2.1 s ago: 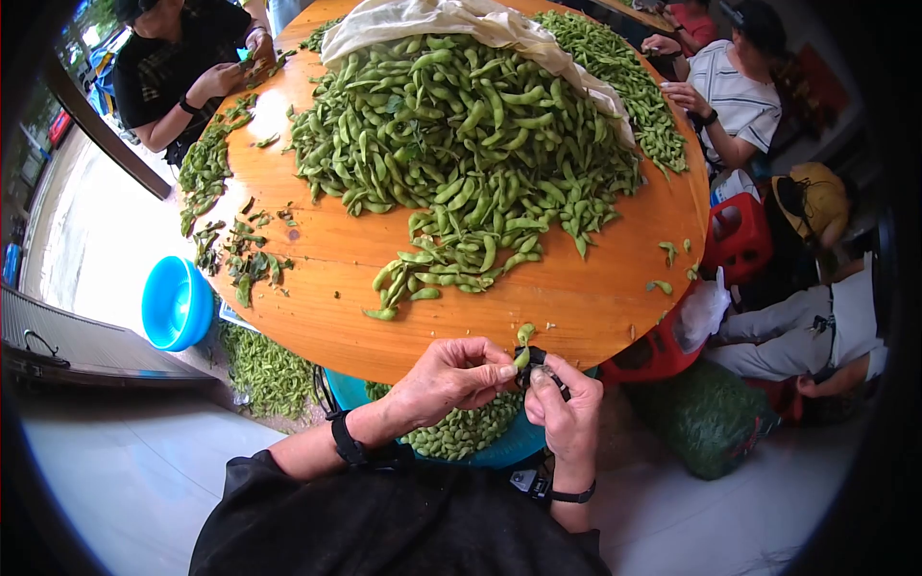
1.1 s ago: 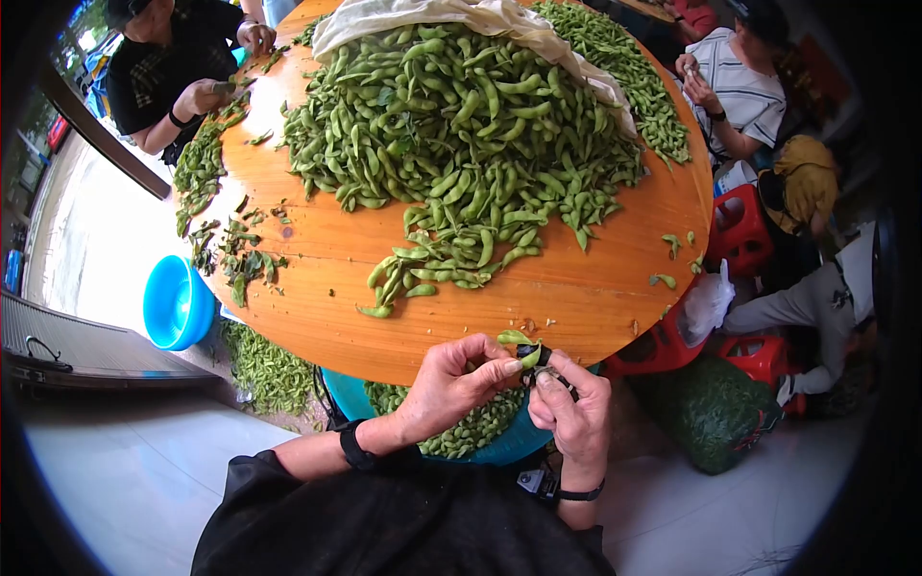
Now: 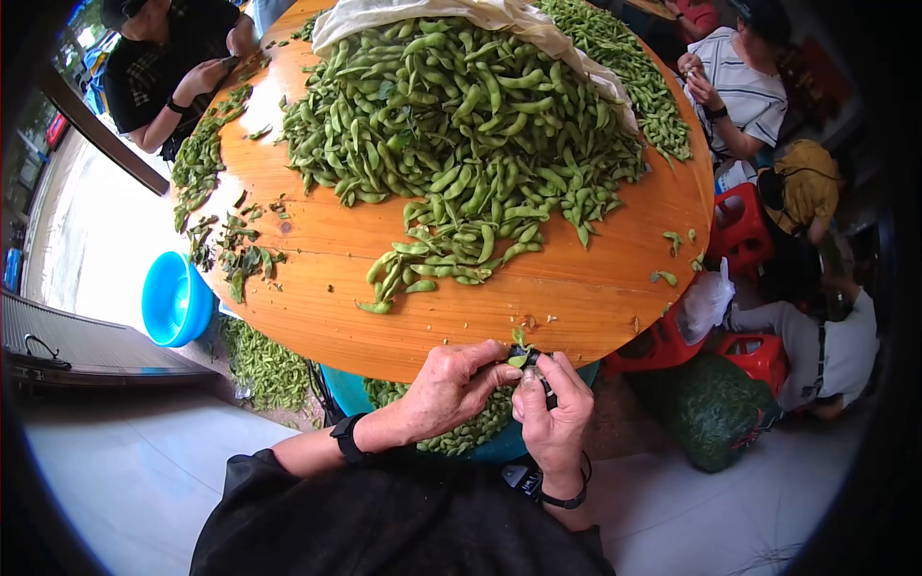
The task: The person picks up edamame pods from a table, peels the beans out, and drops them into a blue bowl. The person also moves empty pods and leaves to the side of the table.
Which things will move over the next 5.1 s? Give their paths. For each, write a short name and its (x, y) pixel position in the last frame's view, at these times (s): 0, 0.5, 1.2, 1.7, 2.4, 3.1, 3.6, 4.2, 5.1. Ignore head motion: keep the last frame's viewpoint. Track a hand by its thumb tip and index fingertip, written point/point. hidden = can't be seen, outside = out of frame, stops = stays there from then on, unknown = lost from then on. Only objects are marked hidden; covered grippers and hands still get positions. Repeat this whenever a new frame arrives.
black pod cutter: (532, 363) (527, 360) (607, 359) (656, 408) (654, 387) (503, 342) (468, 306) (462, 310) (479, 309)
green edamame pod: (519, 353) (515, 345) (593, 351) hidden hidden hidden hidden hidden hidden
green edamame pod: (375, 307) (375, 307) (375, 307) (375, 307) (375, 307) (371, 287) (441, 306) (453, 321) (458, 330)
left hand: (519, 370)/(504, 370) (506, 353)/(505, 377) (481, 413)/(507, 415) (420, 407)/(427, 395) (416, 421)/(415, 416) (379, 318)/(378, 300) (435, 317)/(433, 301) (446, 315)/(430, 306) (452, 333)/(459, 334)
right hand: (526, 374)/(524, 363) (516, 371)/(519, 357) (599, 373)/(599, 361) (655, 405)/(662, 391) (653, 388)/(658, 376) (504, 354)/(503, 336) (470, 327)/(460, 314) (471, 324)/(460, 313) (469, 334)/(478, 316)

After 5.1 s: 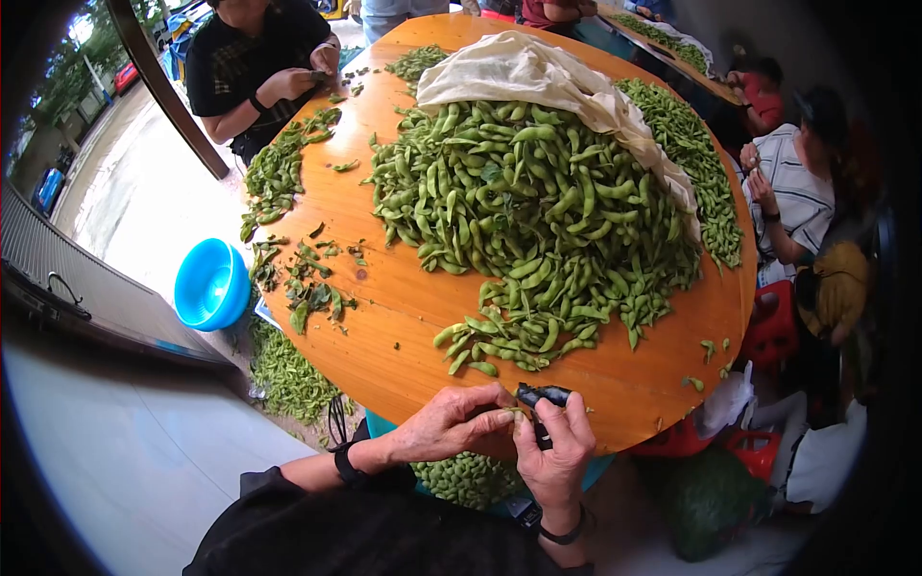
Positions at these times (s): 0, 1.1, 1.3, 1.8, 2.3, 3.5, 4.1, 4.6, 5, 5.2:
black pod cutter: (537, 399) (524, 420) (607, 471) (622, 436) (543, 390) (534, 412) (535, 424) (543, 416) stops
green edamame pod: (514, 413) (505, 427) (587, 487) hidden hidden hidden hidden hidden hidden hidden
green edamame pod: (448, 334) (448, 334) (448, 334) (451, 325) (527, 398) (528, 428) (533, 412) (525, 403) (521, 408) (524, 400)
left hand: (510, 416)/(513, 415) (501, 433)/(513, 427) (481, 479)/(502, 467) (450, 338)/(450, 321) (511, 399)/(510, 393) (509, 413)/(509, 413) (506, 387)/(492, 354) (517, 428)/(515, 414) (514, 411)/(502, 430) (518, 407)/(506, 424)
right hand: (524, 418)/(536, 406) (513, 436)/(519, 426) (600, 485)/(603, 477) (618, 449)/(621, 439) (538, 407)/(529, 390) (546, 425)/(537, 404) (531, 431)/(530, 421) (532, 424)/(531, 415) (528, 426)/(525, 421) (530, 423)/(533, 408)

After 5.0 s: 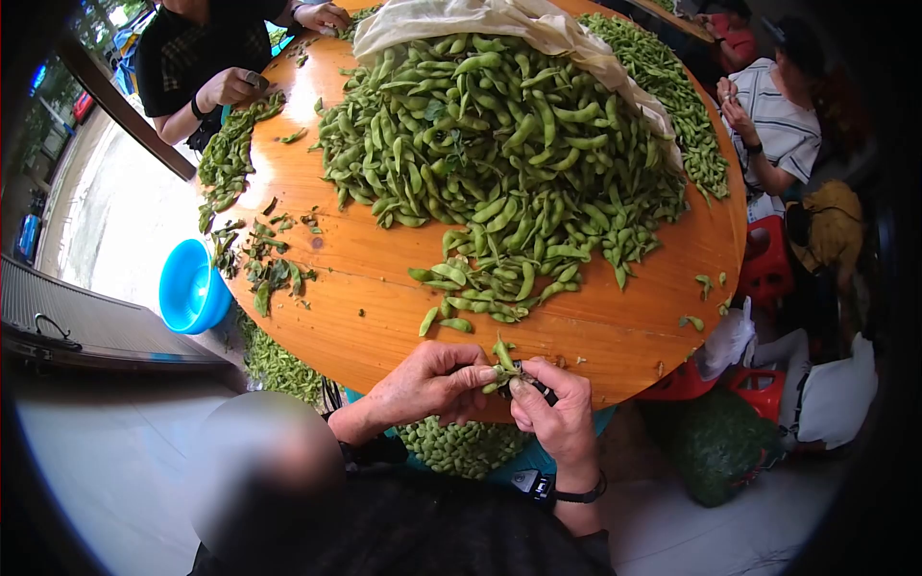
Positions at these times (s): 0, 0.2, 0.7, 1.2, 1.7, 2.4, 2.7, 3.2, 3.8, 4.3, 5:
black pod cutter: (526, 380) (523, 375) (520, 363) (518, 370) (543, 365) (520, 369) (526, 362) (533, 370) (557, 382) (551, 388) (545, 385)
green edamame pod: (503, 366) (505, 356) (503, 354) (502, 358) (523, 358) (489, 372) (506, 366) (509, 376) (545, 390) (530, 394) (523, 369)
left hand: (493, 370)/(484, 392) (497, 365)/(488, 385) (493, 367)/(499, 374) (497, 371)/(499, 383) (507, 374)/(507, 380) (498, 372)/(504, 385) (503, 374)/(502, 389) (497, 386)/(510, 386) (523, 409)/(524, 383) (519, 393)/(519, 373) (519, 394)/(507, 392)
right hand: (512, 385)/(508, 379) (513, 382)/(515, 365) (517, 386)/(520, 368) (515, 389)/(517, 373) (530, 378)/(536, 368) (506, 383)/(519, 366) (516, 372)/(512, 358) (519, 385)/(527, 372) (546, 400)/(553, 383) (541, 405)/(547, 386) (542, 398)/(535, 384)

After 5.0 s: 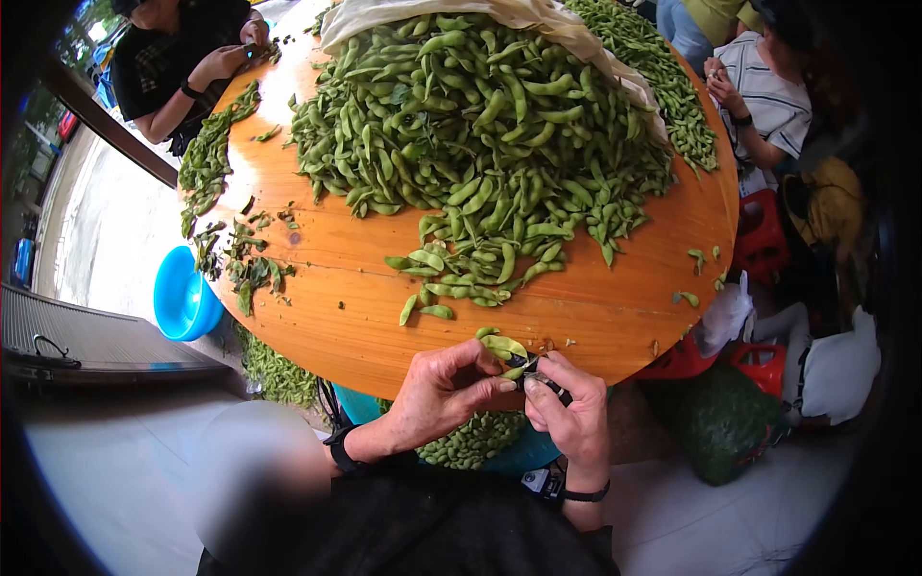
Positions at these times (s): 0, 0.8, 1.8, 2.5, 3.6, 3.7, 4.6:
black pod cutter: (532, 370) (525, 366) (535, 366) (569, 368) (625, 375) (559, 377) (526, 367)
green edamame pod: (507, 354) (516, 349) (545, 358) (571, 365) hidden hidden hidden
small green edamame pod: (486, 333) (486, 333) (486, 333) (486, 333) (522, 369) (526, 371) (517, 374)
left hand: (505, 381)/(492, 379) (507, 383)/(497, 387) (507, 377)/(499, 375) (501, 419)/(511, 410) (513, 370)/(509, 381) (517, 375)/(512, 383) (503, 372)/(497, 390)
right hand: (528, 384)/(521, 370) (524, 381)/(520, 375) (527, 385)/(533, 371) (563, 385)/(560, 377) (620, 392)/(619, 380) (560, 398)/(554, 382) (524, 380)/(516, 366)

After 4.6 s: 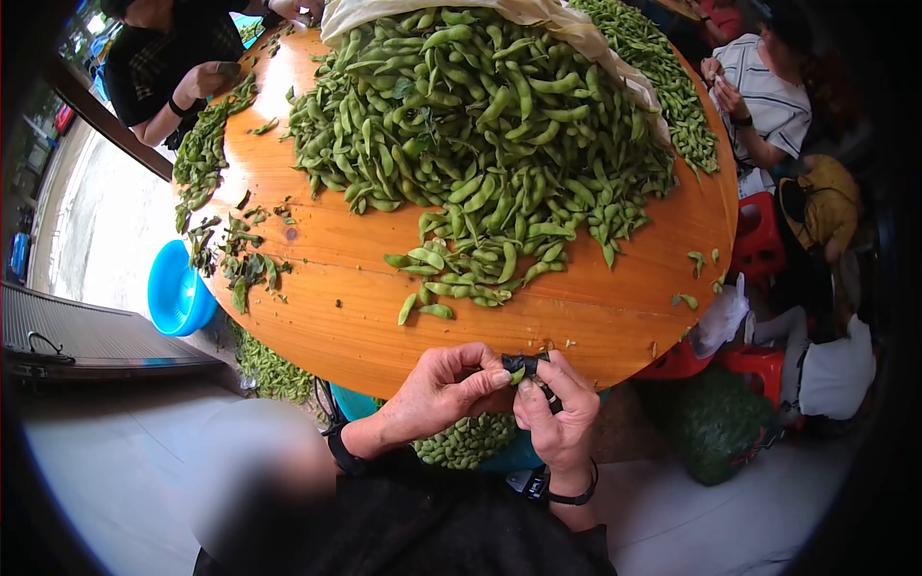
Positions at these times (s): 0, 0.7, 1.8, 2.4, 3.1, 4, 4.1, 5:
black pod cutter: (527, 369) (526, 371) (498, 392) (678, 405) (505, 359) (497, 379) (497, 375) (616, 374)
small green edamame pod: (517, 376) (519, 375) (488, 413) (664, 397) hidden hidden hidden hidden
green edamame pod: (436, 310) (436, 310) (436, 310) (431, 305) (493, 363) (484, 393) (484, 391) hidden
left hand: (504, 374)/(498, 392) (507, 377)/(497, 382) (480, 422)/(473, 425) (426, 327)/(438, 303) (483, 359)/(476, 360) (474, 384)/(466, 402) (471, 379)/(469, 397) (429, 359)/(435, 330)
right hand: (525, 381)/(517, 367) (528, 391)/(518, 380) (494, 419)/(501, 394) (673, 399)/(679, 391) (504, 382)/(494, 368) (493, 399)/(492, 384) (494, 404)/(492, 383) (594, 392)/(607, 380)

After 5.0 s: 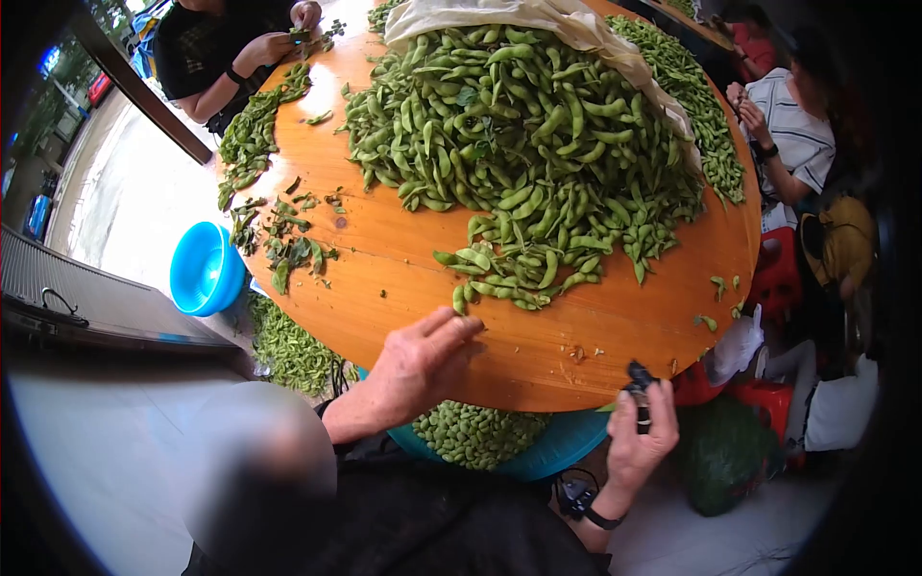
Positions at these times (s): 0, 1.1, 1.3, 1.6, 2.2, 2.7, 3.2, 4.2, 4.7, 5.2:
black pod cutter: (640, 383) (537, 362) (536, 364) (542, 361) (539, 368) (542, 367) (540, 366) (542, 362) (651, 406) (613, 390)
green edamame pod: (460, 300) (527, 369) (530, 373) (531, 368) (526, 378) (515, 371) (519, 370) (511, 369) (626, 414) hidden
short green edamame pod: (468, 292) (468, 292) (468, 292) (468, 292) (468, 292) (468, 292) (468, 292) (468, 292) (468, 292) (492, 301)
left hand: (470, 353)/(480, 325) (517, 376)/(513, 371) (517, 381)/(511, 378) (521, 371)/(511, 369) (529, 389)/(522, 386) (516, 373)/(524, 367) (505, 356)/(514, 360) (504, 365)/(521, 354) (509, 451)/(525, 443) (466, 318)/(487, 298)
right hand: (618, 399)/(631, 388) (535, 383)/(528, 373) (536, 381)/(528, 369) (542, 386)/(534, 367) (535, 390)/(537, 370) (532, 385)/(539, 365) (522, 382)/(535, 360) (524, 381)/(541, 358) (641, 420)/(645, 403) (611, 410)/(616, 394)

